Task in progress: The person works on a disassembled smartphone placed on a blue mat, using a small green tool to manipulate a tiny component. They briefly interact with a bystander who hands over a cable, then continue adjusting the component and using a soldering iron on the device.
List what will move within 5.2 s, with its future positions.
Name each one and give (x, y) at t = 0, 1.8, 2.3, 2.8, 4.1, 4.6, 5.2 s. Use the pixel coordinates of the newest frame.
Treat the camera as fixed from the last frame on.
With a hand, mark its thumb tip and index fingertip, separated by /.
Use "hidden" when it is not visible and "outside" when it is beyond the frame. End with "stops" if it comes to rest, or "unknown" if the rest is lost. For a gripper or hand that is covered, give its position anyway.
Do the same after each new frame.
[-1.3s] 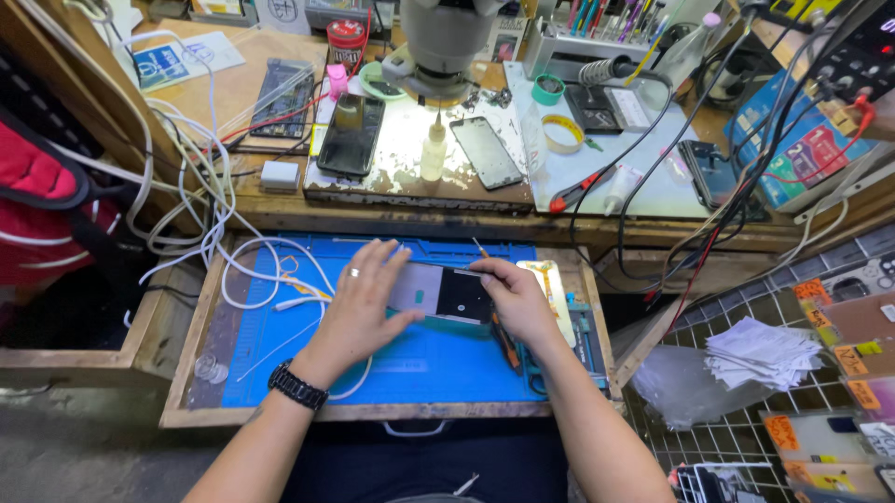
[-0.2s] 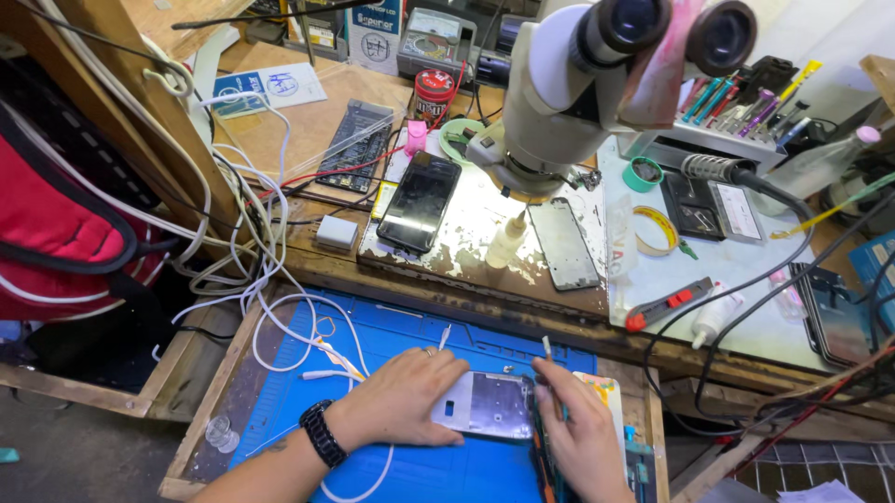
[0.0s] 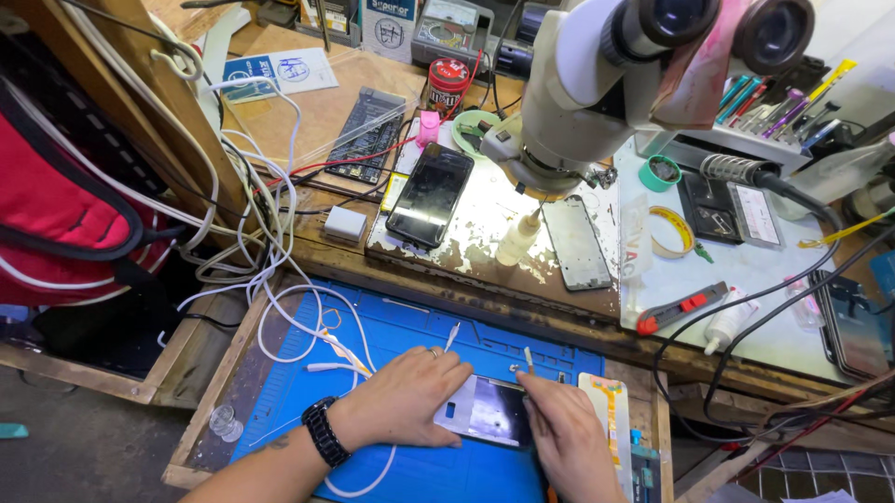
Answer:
wooden-handled craft knife: (530, 366) hidden hidden (565, 346) (633, 342) (602, 336) (549, 354)
disassembled silver and black smartphone frame: (473, 408) (458, 393) stops
left hand: (452, 447)/(463, 382) (441, 429)/(451, 368) (442, 428)/(453, 366) (449, 419)/(465, 357) (445, 431)/(470, 351) (444, 429)/(467, 357) (468, 381)/(475, 341)

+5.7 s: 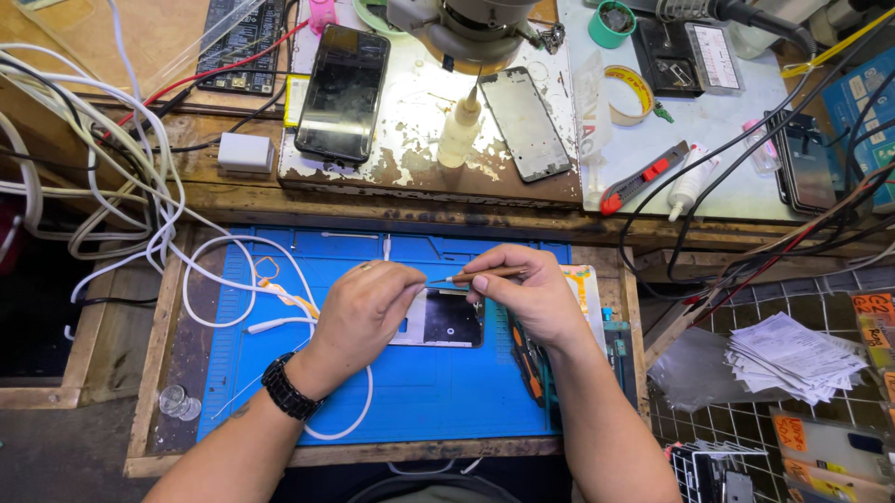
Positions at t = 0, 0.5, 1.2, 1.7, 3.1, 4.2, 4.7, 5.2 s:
wooden-handled craft knife: (480, 275) (527, 240) (545, 230) (565, 227) (531, 253) (479, 460) stops
white charging cable: (366, 405) (366, 405) (366, 405) (366, 405) (366, 405) (360, 386) (303, 409) (276, 330)
left hand: (418, 291)/(419, 280) (343, 231)/(355, 220) (340, 225)/(349, 217) (340, 224)/(347, 214) (113, 433)/(111, 418) outside/(228, 493) outside/(147, 482) (174, 494)/(172, 468)
right hand: (478, 280)/(471, 269) (517, 244)/(512, 230) (532, 231)/(529, 218) (549, 226)/(549, 211) (536, 268)/(529, 248) (336, 386)/(326, 370) (159, 404)/(163, 392) outside

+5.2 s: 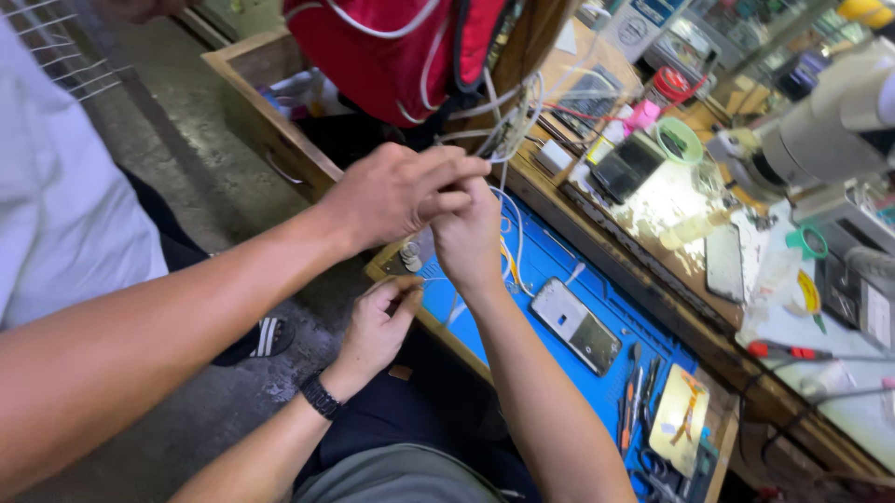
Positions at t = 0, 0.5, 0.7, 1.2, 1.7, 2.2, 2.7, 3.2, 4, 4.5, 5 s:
white charging cable: (503, 258) (328, 174) stops
small stack of silver coins: (411, 257) (411, 257) (407, 270) (447, 273) (486, 277) (523, 280) (629, 310) (650, 328) hidden hidden hidden
left hand: (418, 293)/(421, 281) (378, 284)/(378, 269) (385, 285)/(384, 270) (388, 292)/(385, 272) (391, 293)/(388, 273) (468, 301)/(473, 282) (596, 298)/(601, 286) (681, 282)/(686, 267) (660, 293)/(659, 287) (656, 303)/(664, 296) (646, 310)/(665, 297)
right hand: (429, 201)/(429, 173) (466, 249)/(468, 249) (417, 280)/(414, 262) (413, 272)/(412, 257) (416, 270)/(411, 252) (541, 268)/(537, 256) (648, 299)/(637, 298) (673, 308)/(667, 302) (657, 306)/(648, 304) (661, 307)/(652, 309) (659, 310)/(653, 310)

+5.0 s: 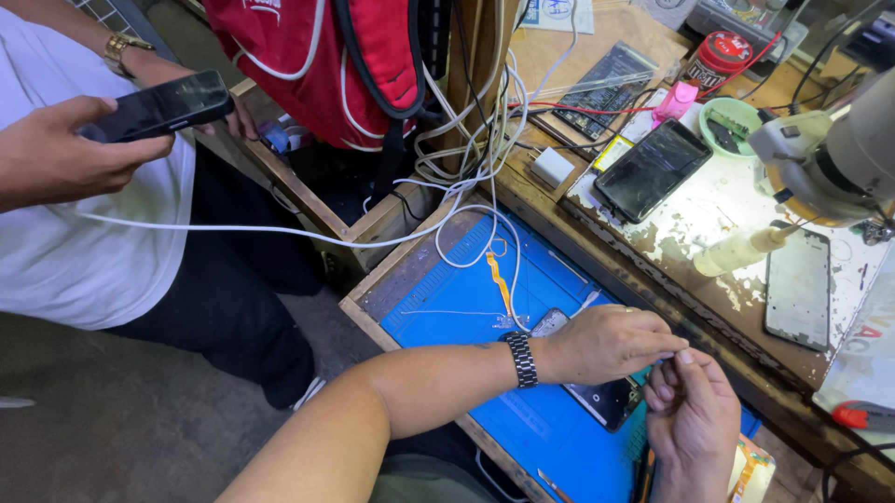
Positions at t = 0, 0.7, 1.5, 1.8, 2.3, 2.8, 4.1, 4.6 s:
left hand: (658, 360)/(683, 345) (667, 361)/(674, 349) (668, 361)/(675, 351) (667, 361)/(674, 350) (664, 360)/(670, 349) (667, 349)/(667, 341) (667, 345)/(670, 347) (669, 345)/(665, 349)

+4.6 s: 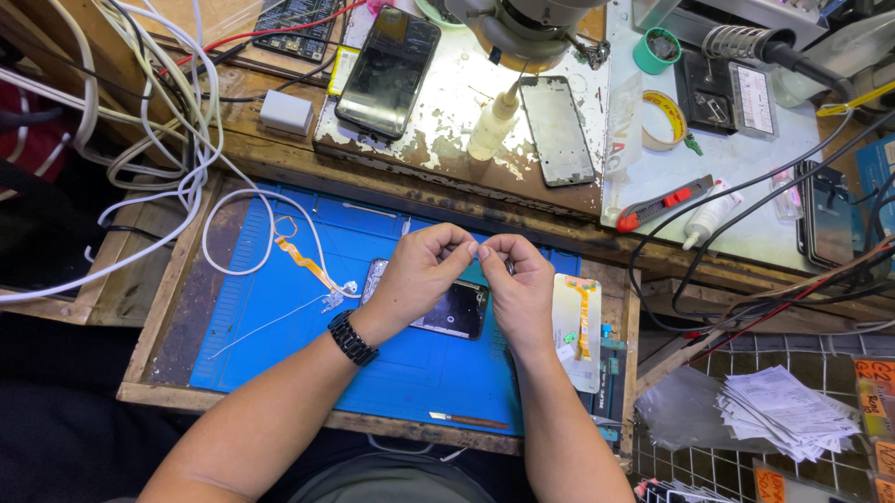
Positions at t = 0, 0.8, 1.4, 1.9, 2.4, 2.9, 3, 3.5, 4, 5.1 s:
left hand: (474, 246)/(476, 249) (474, 248)/(474, 248) (475, 246)/(473, 249) (476, 256)/(474, 255) (477, 265)/(469, 265) (474, 263)/(461, 265) (474, 264)/(460, 266) (474, 268)/(461, 269) (472, 263)/(459, 265) (479, 284)/(493, 260)
right hand: (482, 249)/(480, 249) (485, 248)/(483, 250) (488, 246)/(488, 249) (502, 239)/(502, 243) (617, 218)/(611, 221) (590, 158)/(588, 170) (583, 156)/(584, 167) (577, 158)/(587, 164) (583, 149)/(589, 155) (485, 261)/(477, 230)

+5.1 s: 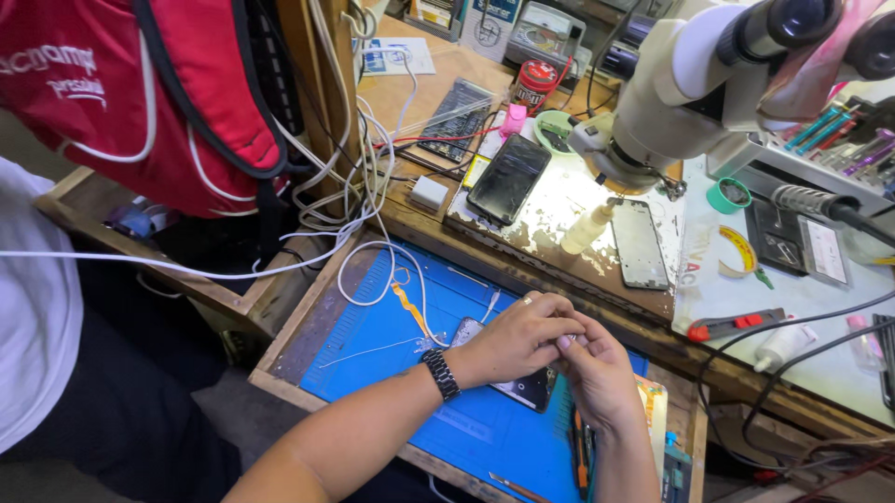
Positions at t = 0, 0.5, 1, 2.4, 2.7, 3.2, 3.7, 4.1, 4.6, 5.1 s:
left hand: (563, 350)/(580, 332) (564, 353)/(582, 332) (555, 314)/(555, 290) (570, 345)/(577, 320) (572, 343)/(578, 313) (570, 343)/(572, 321) (572, 335)/(581, 314) (578, 340)/(581, 318) (571, 351)/(575, 325) (569, 346)/(574, 324)
right hand: (566, 336)/(560, 309) (565, 336)/(562, 306) (605, 328)/(605, 295) (573, 331)/(567, 331) (571, 336)/(569, 332) (578, 333)/(576, 326) stops

